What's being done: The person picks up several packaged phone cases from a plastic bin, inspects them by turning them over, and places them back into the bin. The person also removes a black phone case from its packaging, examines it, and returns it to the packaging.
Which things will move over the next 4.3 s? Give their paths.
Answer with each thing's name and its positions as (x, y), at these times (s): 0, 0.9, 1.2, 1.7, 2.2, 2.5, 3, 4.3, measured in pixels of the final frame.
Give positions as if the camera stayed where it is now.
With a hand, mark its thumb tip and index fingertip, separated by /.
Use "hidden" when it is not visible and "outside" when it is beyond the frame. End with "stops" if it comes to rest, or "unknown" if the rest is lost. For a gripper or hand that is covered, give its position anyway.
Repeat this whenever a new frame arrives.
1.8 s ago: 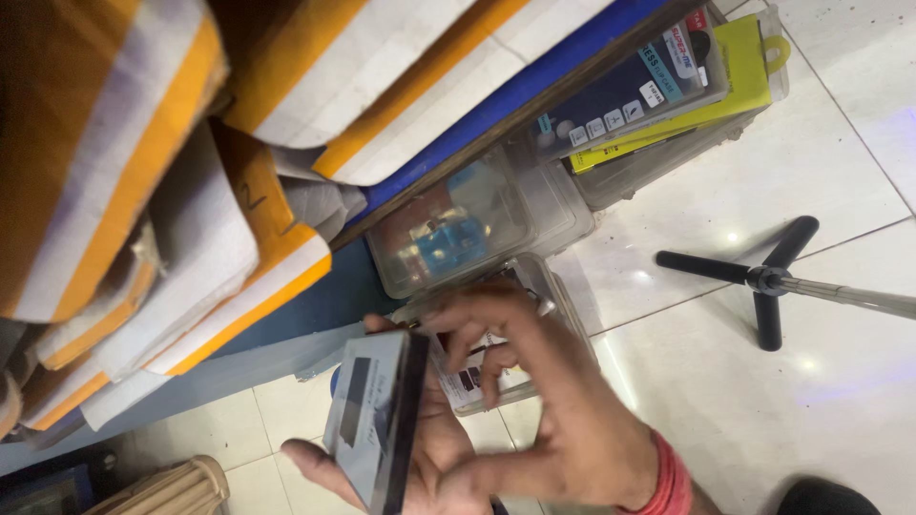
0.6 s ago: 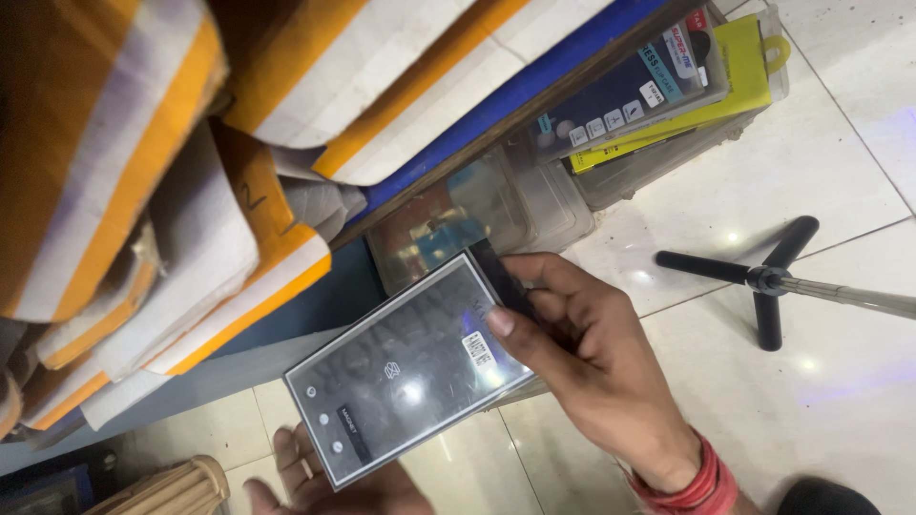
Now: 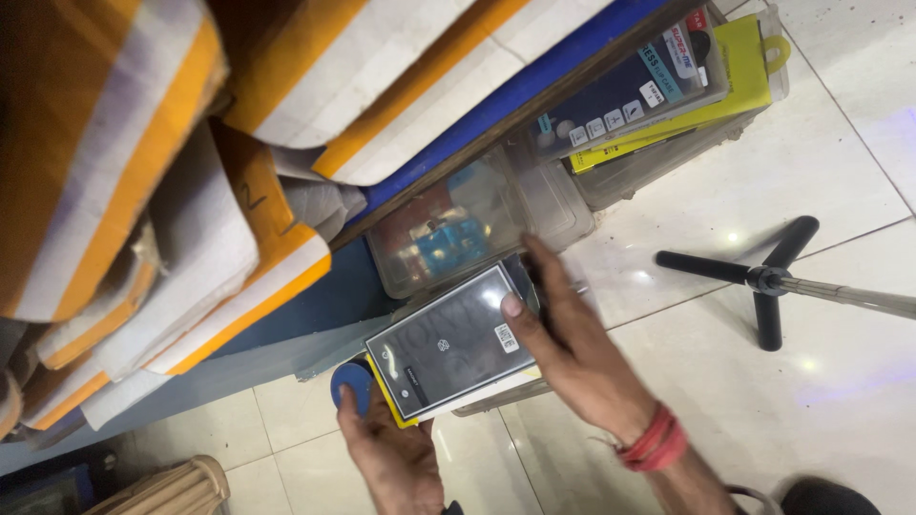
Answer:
black phone case in silver-edged clear box: (451, 340) (448, 352) (460, 354) (455, 351) (456, 355) (457, 355) (455, 358) (448, 359)
left hand: (338, 392)/(386, 354) (423, 369)/(377, 319) (475, 452)/(435, 271) (450, 408)/(426, 288) (461, 410)/(429, 287) (454, 414)/(439, 299) (457, 442)/(381, 305) (330, 351)/(375, 332)
right hand: (504, 297)/(523, 227) (527, 394)/(521, 250) (509, 441)/(449, 299) (502, 397)/(449, 284) (497, 428)/(461, 274) (497, 406)/(471, 285) (513, 437)/(481, 271) (540, 313)/(508, 260)

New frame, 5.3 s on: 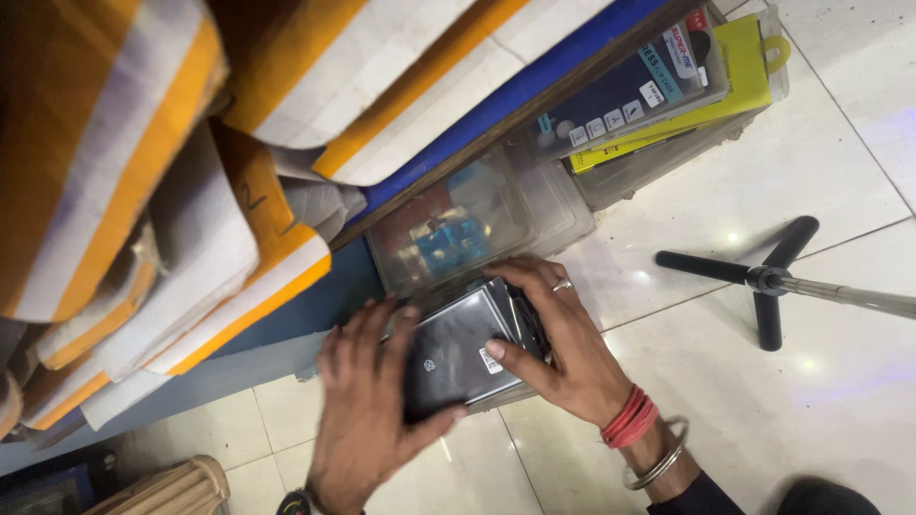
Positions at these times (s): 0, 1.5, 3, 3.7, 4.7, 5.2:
Express flip case in teal-lettered package: (627, 92) (629, 89) (515, 175) (456, 251) (471, 247) (472, 250)
left hand: (460, 399)/(390, 307) (416, 373)/(346, 272) (390, 292)/(367, 232) (388, 315)/(358, 256) (363, 313)/(377, 295) (362, 317)/(374, 302)
right hand: (483, 347)/(493, 268) (582, 119)/(591, 154) (537, 207)/(522, 218) (488, 241)/(527, 173) (542, 231)/(571, 182) (544, 231)/(582, 186)

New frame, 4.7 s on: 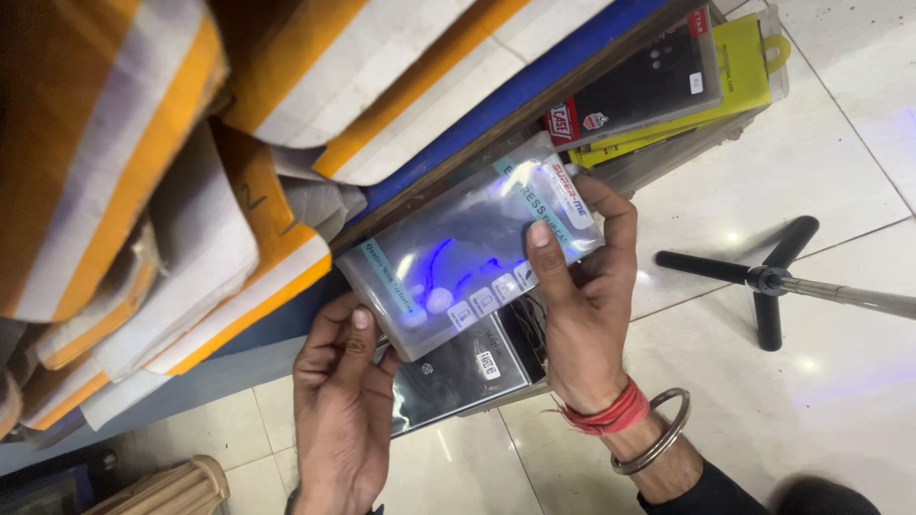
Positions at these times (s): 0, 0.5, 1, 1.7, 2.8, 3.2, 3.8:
Express flip case in teal-lettered package: (469, 246) (470, 249) (481, 248) (480, 249) (481, 256) (481, 255) (492, 255)
left hand: (361, 312)/(376, 295) (361, 317)/(373, 302) (369, 312)/(387, 305) (370, 316)/(400, 298) (384, 320)/(401, 302) (384, 325)/(404, 308) (387, 324)/(404, 310)
right hand: (540, 230)/(569, 182) (542, 230)/(580, 185) (551, 234)/(584, 184) (559, 232)/(585, 178) (554, 240)/(575, 191) (567, 233)/(583, 180) (572, 234)/(590, 183)

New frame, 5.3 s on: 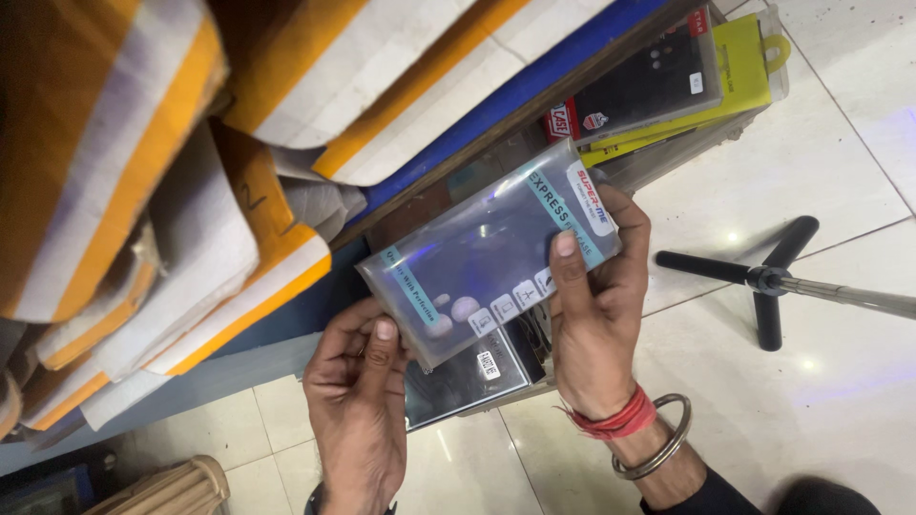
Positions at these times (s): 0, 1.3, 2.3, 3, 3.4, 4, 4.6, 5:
Express flip case in teal-lettered package: (488, 256) (495, 258) (486, 258) (465, 272) (442, 277) (458, 283) (439, 298) (442, 357)
left hand: (384, 326)/(390, 301) (409, 325)/(420, 310) (409, 325)/(395, 292) (388, 325)/(366, 286) (366, 322)/(350, 299) (362, 348)/(359, 310) (348, 338)/(352, 348) (353, 387)/(361, 400)
right hand: (567, 242)/(593, 191) (557, 246)/(602, 193) (539, 264)/(588, 211) (538, 254)/(569, 240) (521, 268)/(529, 224) (519, 321)/(507, 211) (476, 318)/(517, 216) (466, 356)/(501, 276)

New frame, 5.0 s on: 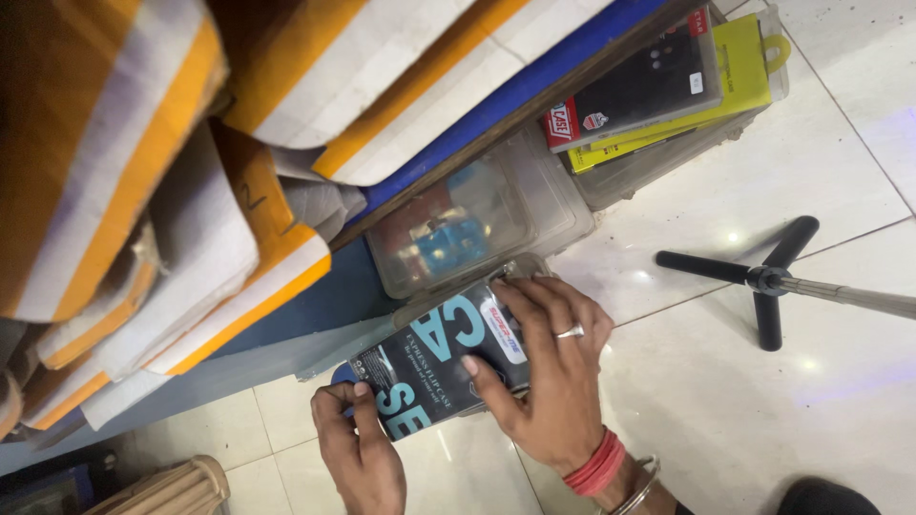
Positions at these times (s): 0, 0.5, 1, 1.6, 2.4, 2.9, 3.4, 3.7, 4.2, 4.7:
black phone case in red-trimmed package: (634, 86) (634, 86) (634, 86) (634, 86) (626, 88) (569, 136) (410, 282) (431, 316) (423, 330) (376, 299)
left hand: (353, 387)/(360, 400) (331, 366)/(367, 349) (312, 384)/(312, 364) (268, 379)/(256, 354) (419, 407)/(418, 376) (357, 364)/(364, 345) (337, 358)/(306, 304) (338, 379)/(313, 377) (347, 388)/(322, 362) (323, 365)/(318, 334)
right hand: (465, 357)/(500, 277) (482, 370)/(513, 280) (616, 213)/(603, 119) (613, 185)/(618, 178) (619, 124)/(723, 73) (630, 152)/(647, 144) (493, 280)/(504, 215) (505, 286)/(490, 221) (509, 287)/(503, 217) (488, 325)/(525, 340)

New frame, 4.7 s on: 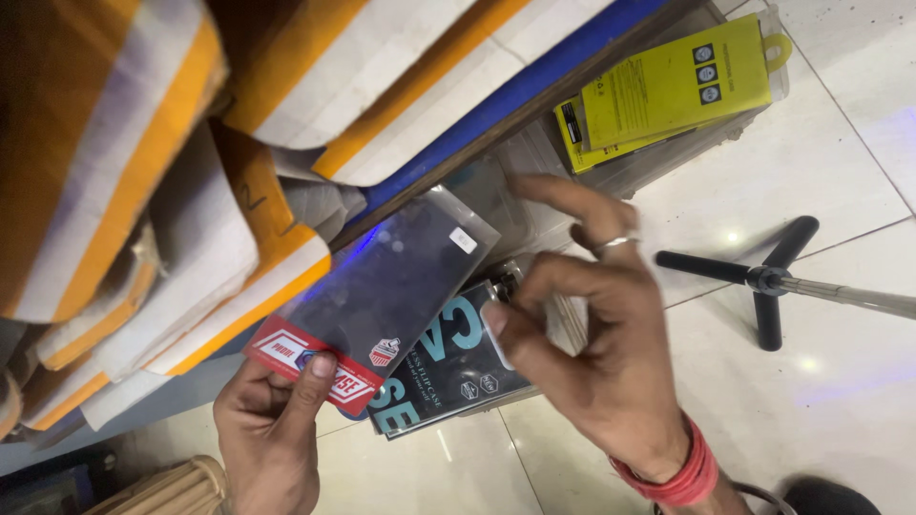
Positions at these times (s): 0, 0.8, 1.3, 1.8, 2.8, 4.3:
black phone case in red-trimmed package: (375, 298) (384, 308) (403, 372) (430, 362) (441, 375) (441, 375)
yellow Professional Case package with hang tab: (678, 83) (678, 83) (678, 83) (678, 83) (678, 83) (403, 297)
left hand: (323, 363)/(318, 333) (310, 373)/(318, 353) (295, 359)/(323, 356) (326, 356)/(333, 359) (424, 430)/(348, 309) (327, 354)/(324, 320)
right hand: (486, 322)/(523, 337) (500, 267)/(496, 223) (470, 357)/(465, 278) (494, 305)/(503, 275) (702, 90)/(786, 108) (529, 231)/(520, 212)

